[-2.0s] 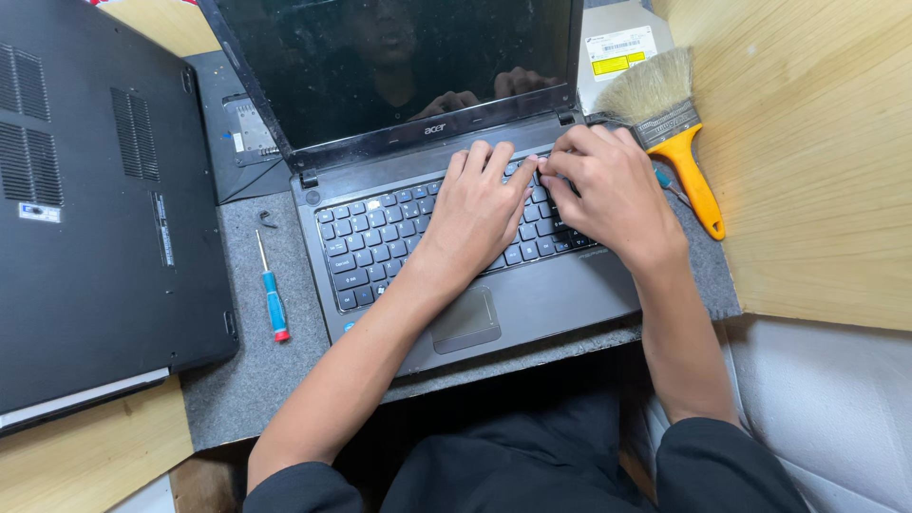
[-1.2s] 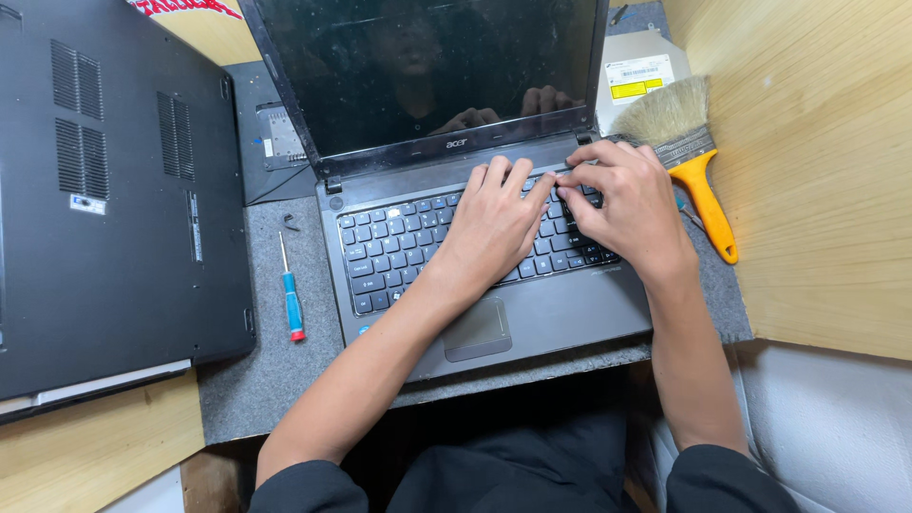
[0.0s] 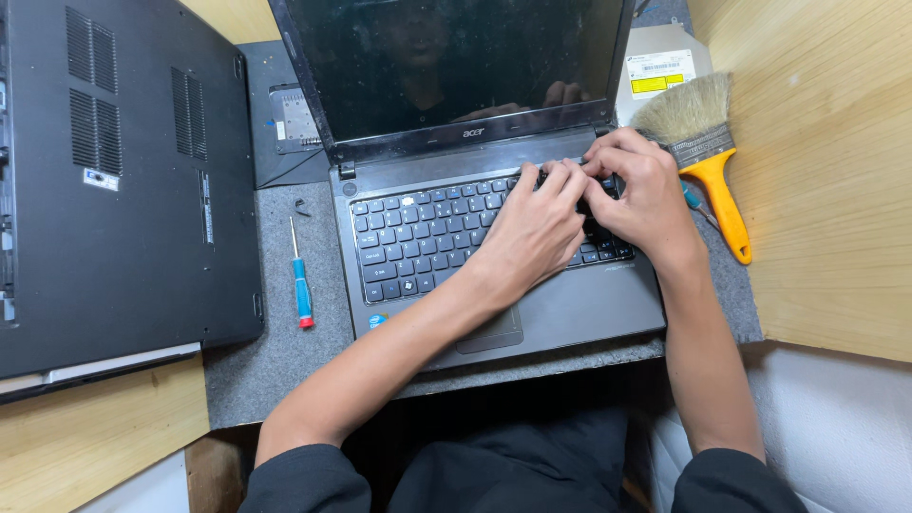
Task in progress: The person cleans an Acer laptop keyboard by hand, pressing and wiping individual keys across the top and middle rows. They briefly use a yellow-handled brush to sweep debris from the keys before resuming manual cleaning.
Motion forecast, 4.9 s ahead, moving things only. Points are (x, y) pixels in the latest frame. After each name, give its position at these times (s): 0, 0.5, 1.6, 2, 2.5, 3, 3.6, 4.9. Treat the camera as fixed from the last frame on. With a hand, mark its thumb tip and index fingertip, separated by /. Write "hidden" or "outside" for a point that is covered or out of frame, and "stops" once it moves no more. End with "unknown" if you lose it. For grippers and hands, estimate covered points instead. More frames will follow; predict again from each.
left hand: (579, 221)/(562, 197) (574, 197)/(570, 170) (544, 196)/(556, 178) (547, 195)/(559, 174) (553, 192)/(557, 175) (557, 187)/(557, 184) (555, 190)/(559, 180) (554, 198)/(562, 176)

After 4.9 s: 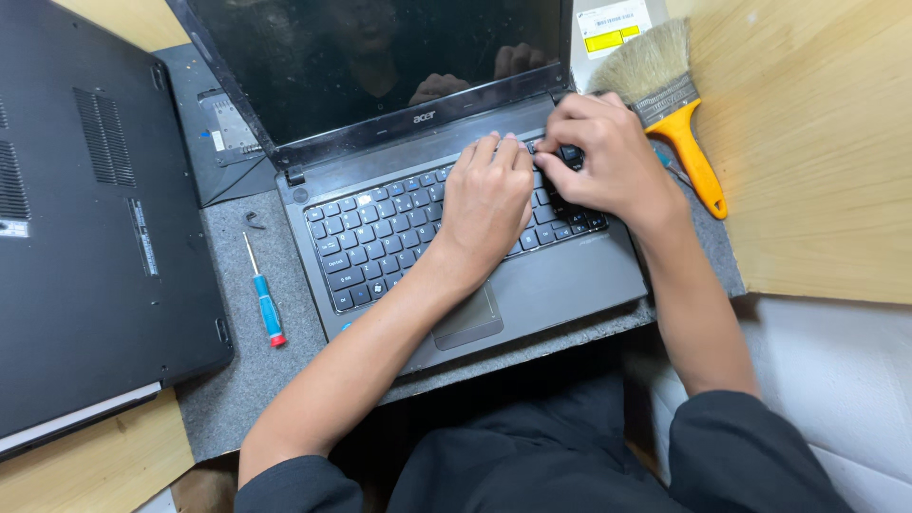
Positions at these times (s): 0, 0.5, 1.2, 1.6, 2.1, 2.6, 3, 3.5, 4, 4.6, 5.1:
small black keycap: hidden (546, 143) (554, 129) (560, 127) (550, 139) (555, 137) (559, 136) (564, 135) (572, 130) (581, 123) (564, 136)
left hand: (516, 176)/(521, 151) (516, 170)/(534, 146) (524, 162)/(535, 147) (519, 168)/(545, 149) (515, 171)/(535, 147) (521, 172)/(534, 150) (520, 171)/(535, 148) (513, 165)/(550, 138) (520, 168)/(549, 138) (517, 172)/(558, 146) (528, 166)/(549, 134)
right hand: (543, 157)/(549, 156) (551, 136)/(551, 130) (562, 118)/(557, 124) (567, 118)/(567, 121) (564, 131)/(559, 135) (562, 148)/(563, 154) (554, 151)/(562, 154) (567, 135)/(572, 126) (575, 122)/(580, 133) (595, 116)/(594, 125) (573, 135)/(570, 139)

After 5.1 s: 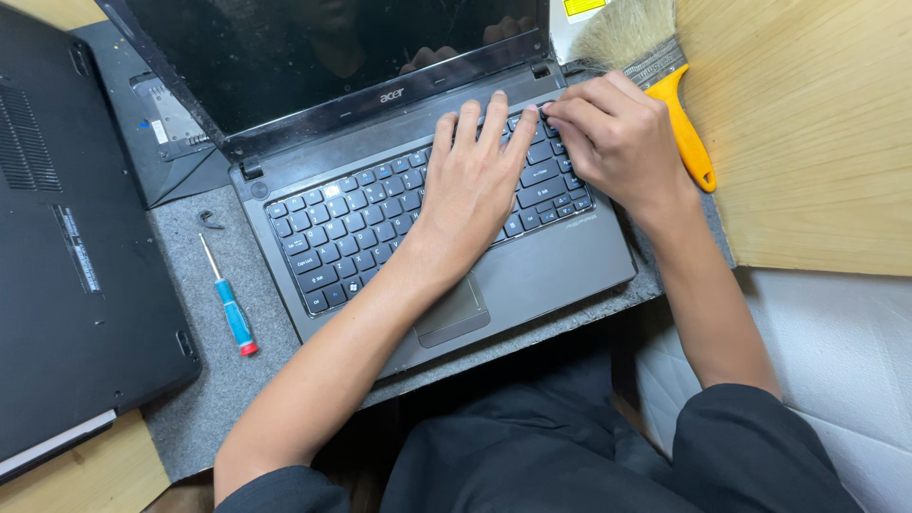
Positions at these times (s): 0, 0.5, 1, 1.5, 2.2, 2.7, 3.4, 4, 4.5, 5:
left hand: (506, 144)/(527, 108) (500, 148)/(523, 108) (534, 216)/(519, 144) (459, 335)/(432, 272) (431, 323)/(411, 280) stops
right hand: (553, 107)/(550, 112) (549, 118)/(554, 120) (641, 113)/(655, 86) (445, 204)/(441, 191) (285, 218)/(304, 238) (287, 209)/(292, 225) (262, 218)/(292, 228) (265, 224)/(284, 223) stops

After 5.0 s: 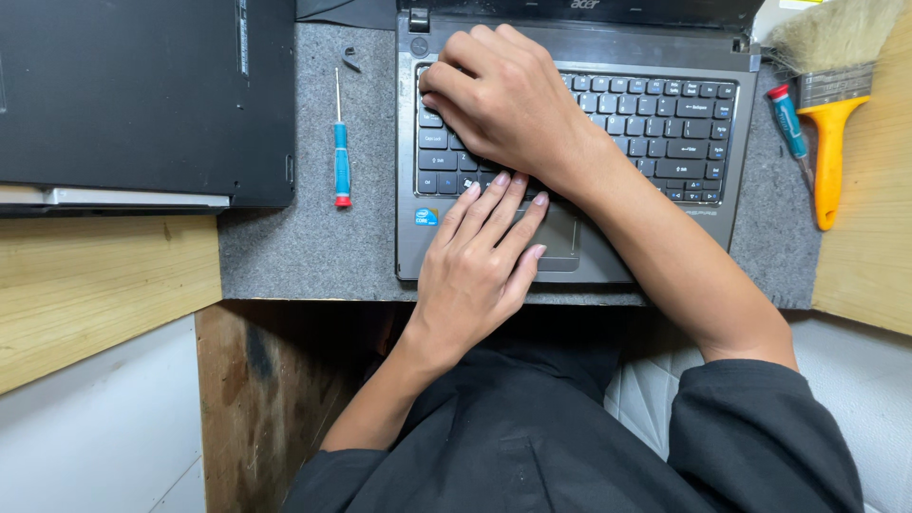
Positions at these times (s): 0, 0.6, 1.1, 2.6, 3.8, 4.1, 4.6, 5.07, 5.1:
left hand: (536, 244)/(545, 197) (552, 271)/(572, 229) (513, 494)/(612, 472) (426, 132)/(422, 95) (427, 127)/(419, 105) (425, 128)/(414, 92) stops
right hand: (425, 86)/(441, 85) (425, 88)/(437, 86) (425, 90)/(439, 87) (436, 59)/(439, 67) (424, 84)/(429, 88) (423, 77)/(428, 81) (425, 89)/(438, 99) (432, 107)/(443, 106) (433, 107)/(442, 106)

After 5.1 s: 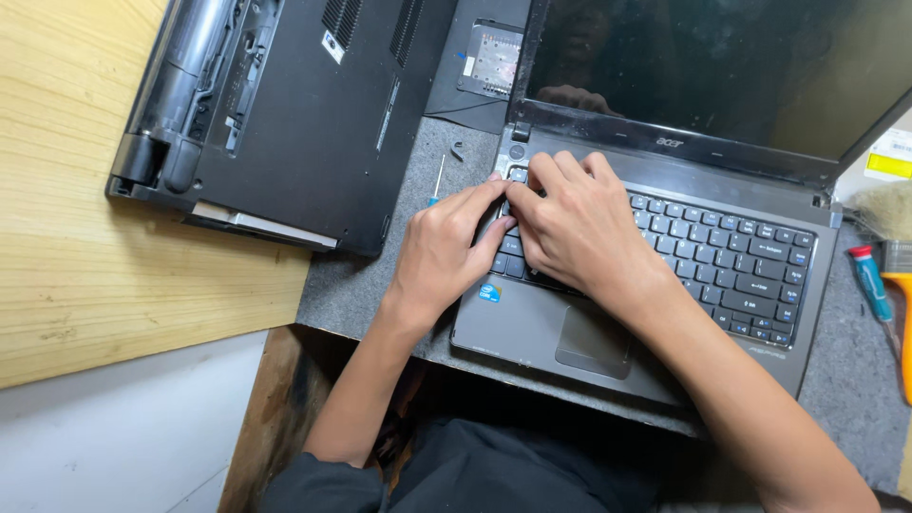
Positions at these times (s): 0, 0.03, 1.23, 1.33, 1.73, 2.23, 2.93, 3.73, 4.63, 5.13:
left hand: (506, 221)/(508, 191) (506, 220)/(508, 190) (500, 215)/(510, 191) (499, 214)/(507, 193) (502, 212)/(510, 191) (498, 214)/(506, 193) (501, 215)/(506, 199) (496, 217)/(506, 196) (505, 191)/(511, 193) (511, 195)/(521, 193)
right hand: (517, 205)/(526, 205) (518, 205)/(526, 205) (530, 195)/(518, 194) (527, 195)/(518, 190) (531, 191)/(517, 189) (530, 194)/(515, 189) (522, 202)/(522, 200) (528, 204)/(532, 201) (537, 199)/(538, 201) (557, 168)/(554, 178)

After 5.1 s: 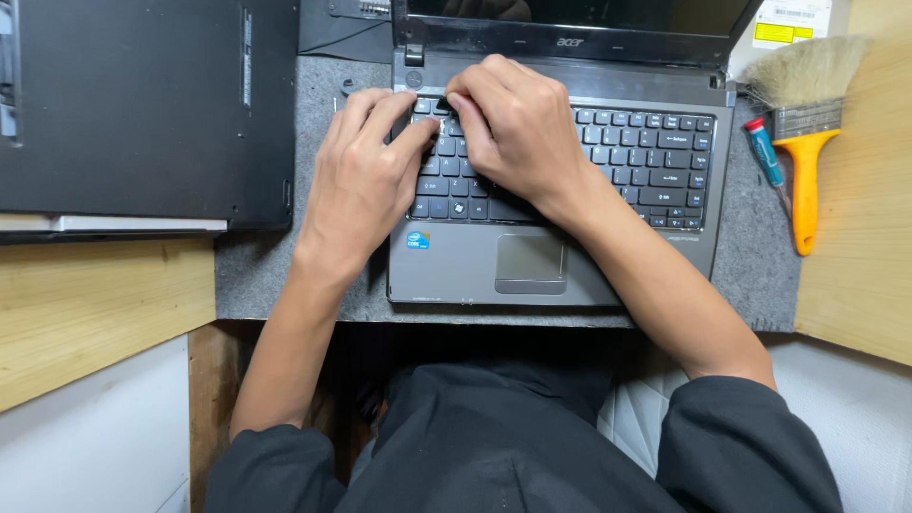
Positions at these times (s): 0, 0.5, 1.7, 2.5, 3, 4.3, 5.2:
left hand: (419, 131)/(428, 127) (421, 133)/(429, 127) (426, 137)/(429, 131) (423, 135)/(433, 129) (424, 138)/(431, 128) (420, 140)/(426, 124) (416, 150)/(429, 139)
right hand: (460, 91)/(460, 103) (459, 101)/(461, 109) (455, 108)/(458, 119) (458, 105)/(460, 115) (456, 106)/(461, 112) (440, 141)/(448, 143) (454, 136)/(460, 138)

